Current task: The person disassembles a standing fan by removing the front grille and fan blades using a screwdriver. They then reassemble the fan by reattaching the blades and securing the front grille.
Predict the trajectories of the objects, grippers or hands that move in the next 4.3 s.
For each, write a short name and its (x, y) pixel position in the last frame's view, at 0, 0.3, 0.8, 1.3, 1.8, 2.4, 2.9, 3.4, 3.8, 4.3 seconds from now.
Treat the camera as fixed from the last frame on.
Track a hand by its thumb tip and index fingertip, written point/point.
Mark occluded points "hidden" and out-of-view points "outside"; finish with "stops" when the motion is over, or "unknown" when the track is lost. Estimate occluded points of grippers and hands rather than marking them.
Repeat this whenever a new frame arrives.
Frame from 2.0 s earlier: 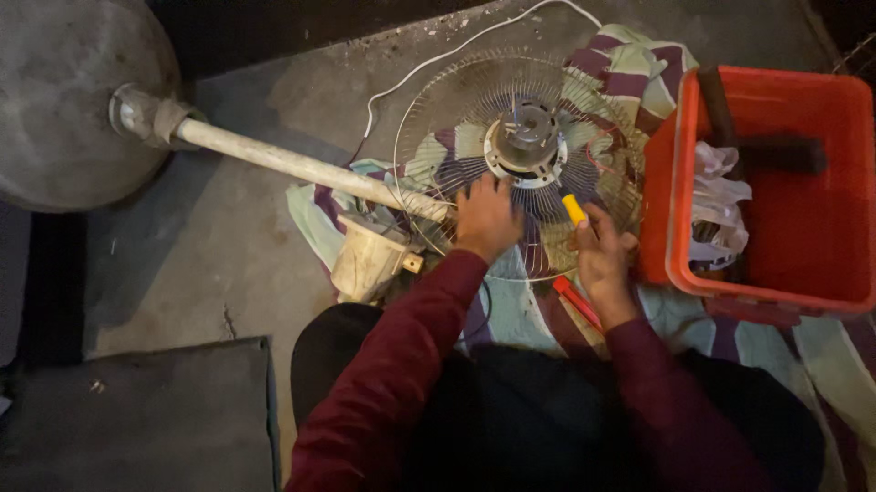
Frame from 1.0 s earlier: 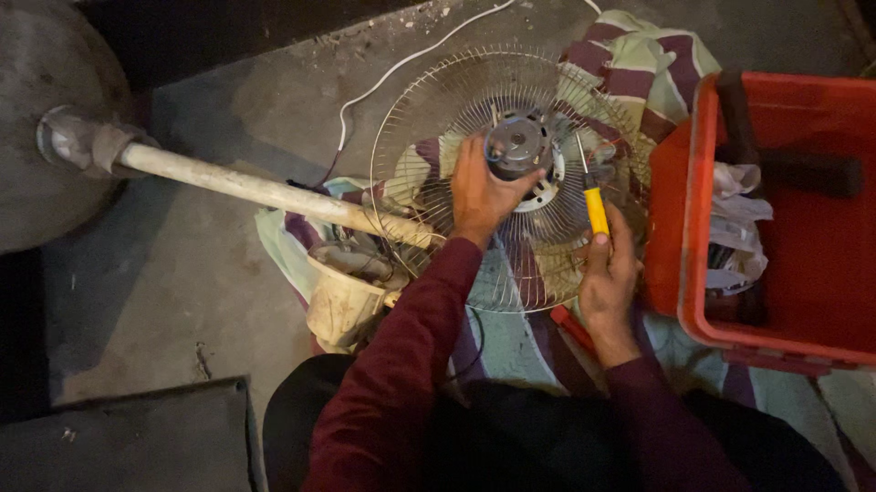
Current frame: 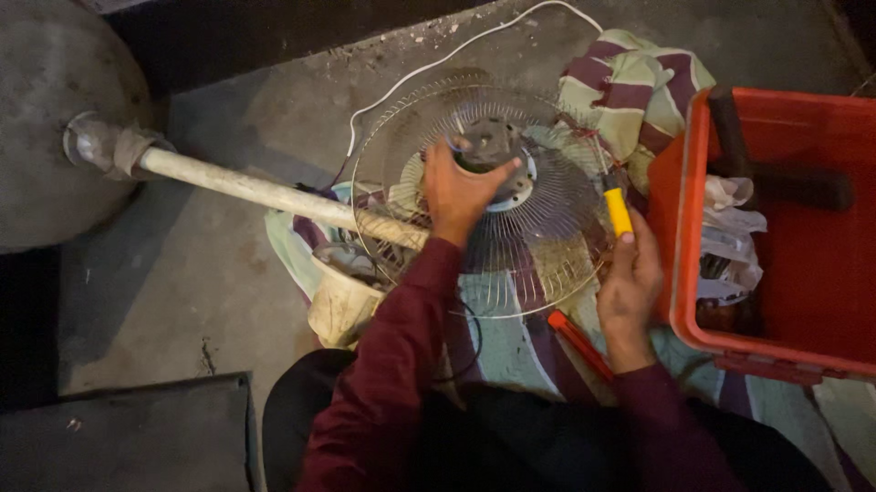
yellow-handled screwdriver: (616, 206) (603, 213) (588, 231) (578, 237) (576, 253) (569, 253) (574, 239) (563, 248) (575, 238) (566, 245)
left hand: (516, 163)/(465, 148) (532, 180)/(482, 152) (534, 188)/(486, 141) (519, 195)/(484, 150) (484, 229)/(461, 189) (482, 221)/(463, 180) (485, 219)/(472, 176) (486, 221)/(474, 175) (485, 222)/(474, 173) (491, 204)/(474, 162)
right hand: (627, 232)/(630, 207) (614, 238)/(619, 219) (595, 236)/(603, 225) (590, 244)/(590, 233) (579, 263)/(578, 244) (576, 256)/(580, 243) (569, 268)/(594, 235) (563, 266)/(575, 254) (571, 263)/(586, 244) (576, 257)/(586, 241)

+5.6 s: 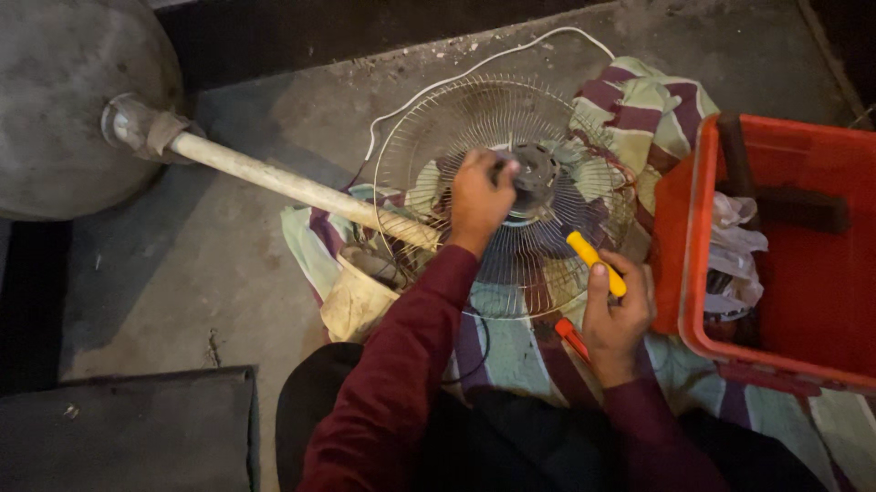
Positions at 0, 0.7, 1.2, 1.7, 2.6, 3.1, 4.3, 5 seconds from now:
yellow-handled screwdriver: (583, 249) (594, 246) (576, 242) (601, 280) (580, 293) (632, 299) (698, 275) (563, 207)
fan head (wire grille with motor and blue blades): (505, 191) (504, 192) (510, 190) (510, 190) (510, 190) (515, 191) (543, 187) (541, 123)
left hand: (514, 167)/(504, 160) (490, 167)/(480, 149) (477, 189)/(472, 170) (536, 338)/(549, 281) (519, 302)/(559, 259) (546, 296)/(577, 253) (569, 196)/(611, 170) (536, 128)/(581, 77)
right hand: (597, 266)/(604, 254) (612, 266)/(618, 251) (580, 271)/(596, 244) (583, 290)/(597, 270) (577, 286)/(589, 272) (676, 286)/(674, 276) (635, 267)/(662, 245) (549, 222)/(561, 201)

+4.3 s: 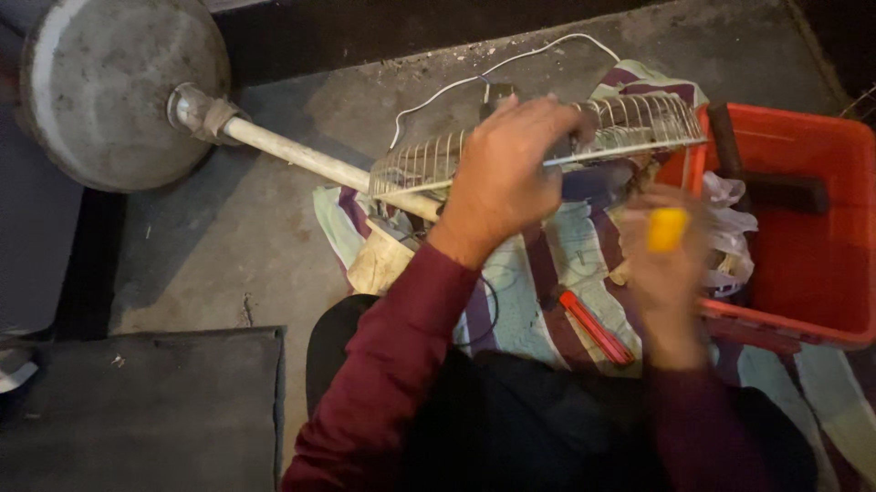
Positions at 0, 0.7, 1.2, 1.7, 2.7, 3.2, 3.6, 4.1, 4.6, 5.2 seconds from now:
yellow-handled screwdriver: (665, 230) (561, 193) (560, 172) (599, 209) (620, 230) (607, 243) (611, 232) (606, 242) (576, 259) (608, 245)
fan head (wire grille with motor and blue blades): (537, 148) (540, 113) (548, 114) (558, 150) (532, 238) (532, 231) stops
left hand: (555, 149)/(583, 123) (531, 103)/(562, 60) (558, 72)/(579, 36) outside (531, 265)/(529, 219) (517, 247)/(531, 214) (541, 259)/(525, 209) (514, 240)/(524, 206) (534, 273)/(498, 246) (529, 252)/(520, 249)
right hand: (615, 226)/(636, 206) (549, 207)/(559, 188) (563, 180)/(571, 163) (600, 210)/(589, 190) (597, 215)/(608, 210) (588, 240)/(597, 230) (608, 234)/(607, 211) (591, 242)/(600, 226) (562, 267)/(569, 246) (584, 242)/(590, 230)

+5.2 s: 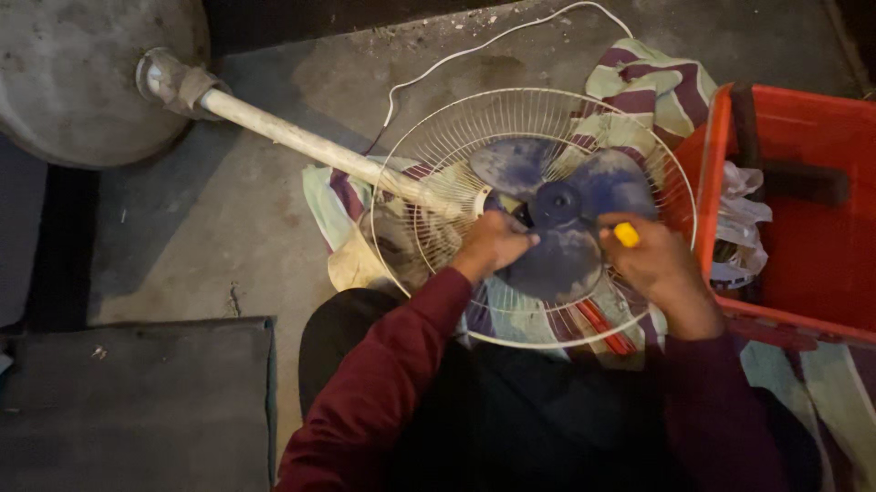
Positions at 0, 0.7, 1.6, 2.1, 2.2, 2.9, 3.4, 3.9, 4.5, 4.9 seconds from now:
yellow-handled screwdriver: (626, 235) (635, 246) (611, 249) (631, 234) (639, 229) (672, 224) (604, 218) (594, 200) (575, 192) (568, 190)
fan head (wire grille with motor and blue blades): (535, 215) (534, 218) (534, 219) (544, 194) (541, 190) (536, 183) (533, 185) (529, 180) (529, 180) (524, 175)
left hand: (536, 240)/(525, 236) (546, 255)/(536, 246) (562, 309)/(541, 229) (540, 215)/(535, 199) (528, 202)/(526, 190) (518, 185)/(516, 172) (514, 181)/(512, 174) (513, 176)/(509, 169) (511, 175)/(504, 163) (505, 170)/(501, 163)
right hand: (599, 233)/(604, 218) (605, 253)/(610, 245) (583, 255)/(578, 237) (600, 222)/(603, 208) (608, 215)/(608, 208) (685, 190)/(671, 192) (602, 223)/(623, 210) (610, 212)/(619, 193) (585, 201)/(588, 177) (583, 208)/(591, 191)

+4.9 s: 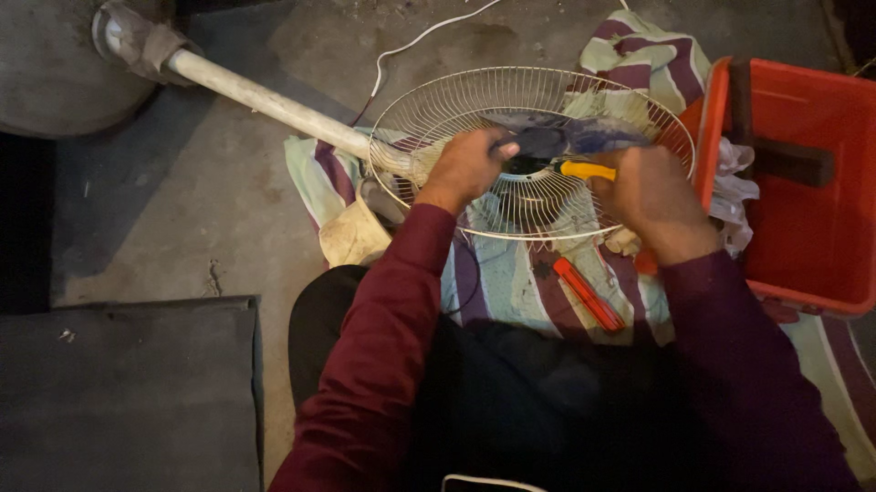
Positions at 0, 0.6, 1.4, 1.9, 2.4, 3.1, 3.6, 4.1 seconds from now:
yellow-handled screwdriver: (578, 169) (576, 169) (579, 170) (558, 177) (562, 182) (620, 188) (586, 176) (580, 175)
right hand: (593, 187)/(600, 171) (585, 180)/(593, 170) (605, 173)/(603, 166) (569, 187)/(577, 197) (564, 187)/(591, 203) (621, 195)/(646, 202) (588, 185)/(618, 195) (581, 184)/(601, 188)

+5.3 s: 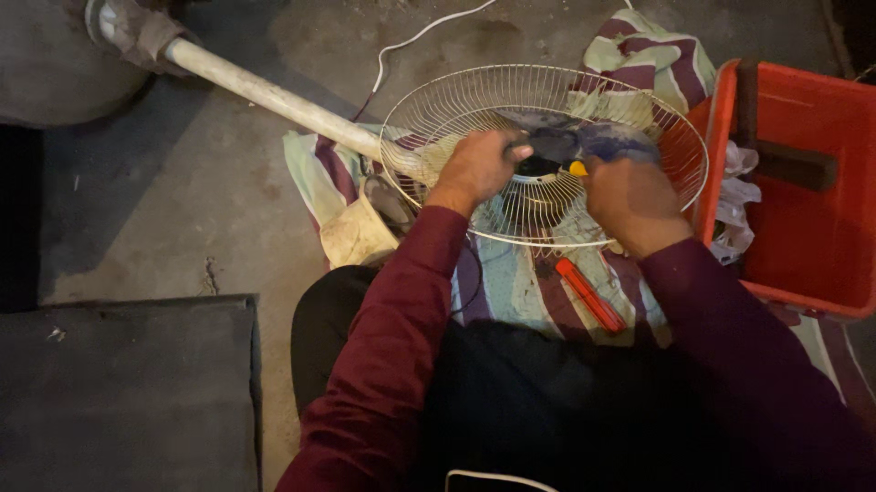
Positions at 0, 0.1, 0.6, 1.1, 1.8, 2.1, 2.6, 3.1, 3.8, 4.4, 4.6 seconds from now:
yellow-handled screwdriver: (578, 168) (577, 169) (592, 173) (583, 173) (583, 171) (587, 174) (579, 169) (580, 178) (571, 187) (629, 201) (603, 185)
right hand: (584, 180)/(597, 175) (585, 180)/(598, 178) (594, 180)/(609, 193) (589, 182)/(599, 184) (589, 180)/(599, 178) (589, 183)/(604, 193) (582, 178)/(587, 167) (582, 187)/(595, 185) (567, 187)/(563, 178) (636, 215)/(627, 185) (604, 196)/(598, 169)

